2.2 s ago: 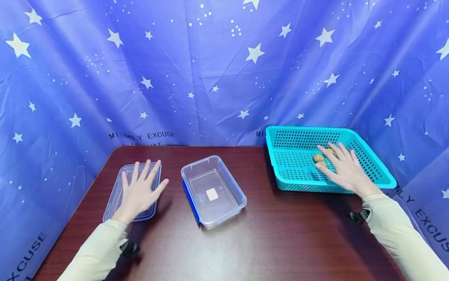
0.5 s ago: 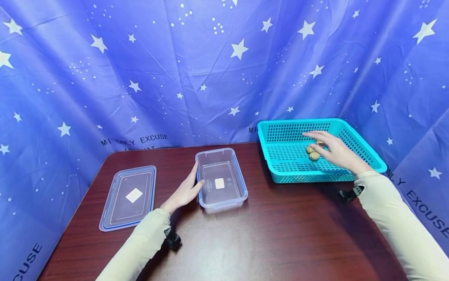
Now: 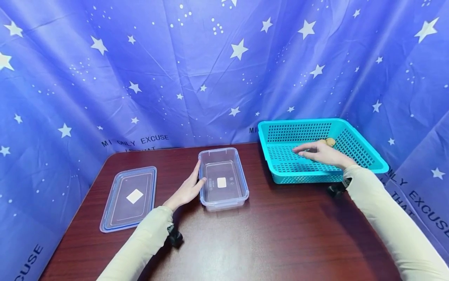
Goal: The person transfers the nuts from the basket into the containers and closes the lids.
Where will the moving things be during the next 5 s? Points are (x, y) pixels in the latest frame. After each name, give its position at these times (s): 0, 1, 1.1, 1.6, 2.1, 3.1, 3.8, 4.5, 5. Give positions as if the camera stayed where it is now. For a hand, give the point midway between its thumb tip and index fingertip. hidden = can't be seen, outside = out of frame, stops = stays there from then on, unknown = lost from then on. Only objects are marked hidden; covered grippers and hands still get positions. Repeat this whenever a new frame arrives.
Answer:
walnut: hidden hidden hidden (294, 168) (289, 160) (263, 145) (239, 147) (219, 153) (216, 160)
right hand: (301, 152) (302, 174) (303, 174) (298, 168) (294, 159) (266, 143) (242, 146) (222, 151) (218, 159)

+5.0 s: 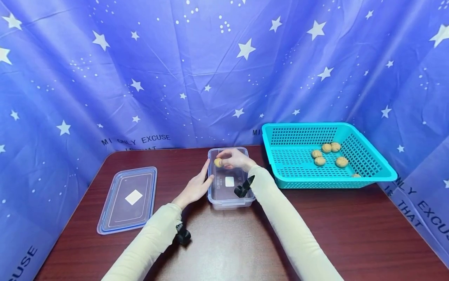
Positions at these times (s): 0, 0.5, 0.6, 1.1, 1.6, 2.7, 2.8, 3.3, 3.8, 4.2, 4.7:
right hand: (221, 161) (224, 160) (224, 160) (224, 156) (226, 154) (248, 159) (252, 159) (274, 147) (289, 141) (298, 139) (309, 138)

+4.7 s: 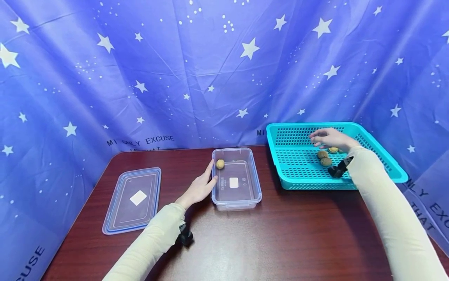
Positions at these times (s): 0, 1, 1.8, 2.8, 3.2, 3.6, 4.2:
walnut: (323, 155) (323, 155) (314, 155) (304, 144) (299, 141) (292, 138) (280, 132)
right hand: (314, 138) (330, 143) (320, 154) (308, 143) (303, 139) (297, 137) (284, 131)

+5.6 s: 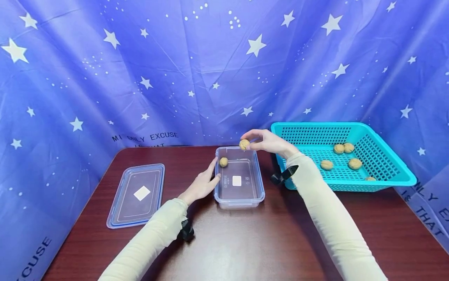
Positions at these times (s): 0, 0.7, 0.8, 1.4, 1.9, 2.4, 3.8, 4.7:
walnut: (244, 144) (232, 155) (231, 155) (231, 158) (243, 164) stops
right hand: (247, 144) (234, 155) (234, 156) (234, 158) (234, 155) (235, 151) (273, 144) (304, 152)

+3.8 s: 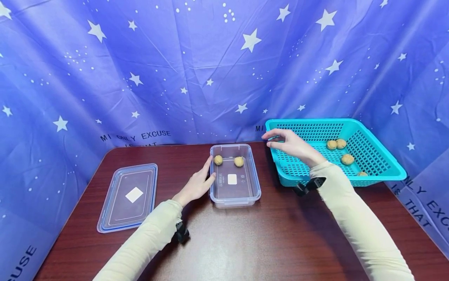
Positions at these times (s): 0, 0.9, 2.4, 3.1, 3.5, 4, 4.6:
walnut: hidden hidden (320, 161) (318, 167) (314, 170) (313, 166) (310, 159)
right hand: (269, 141) (299, 149) (322, 158) (322, 167) (319, 169) (318, 165) (316, 158)

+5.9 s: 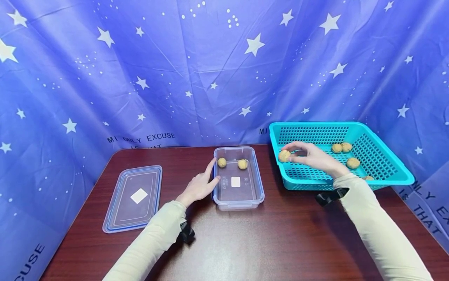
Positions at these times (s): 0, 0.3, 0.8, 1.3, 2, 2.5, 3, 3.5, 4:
walnut: (284, 156) (279, 157) (261, 163) (240, 176) (225, 191) (223, 200) stops
right hand: (289, 155) (283, 155) (265, 163) (243, 176) (228, 191) (228, 191) (245, 184) (273, 172) (300, 155)

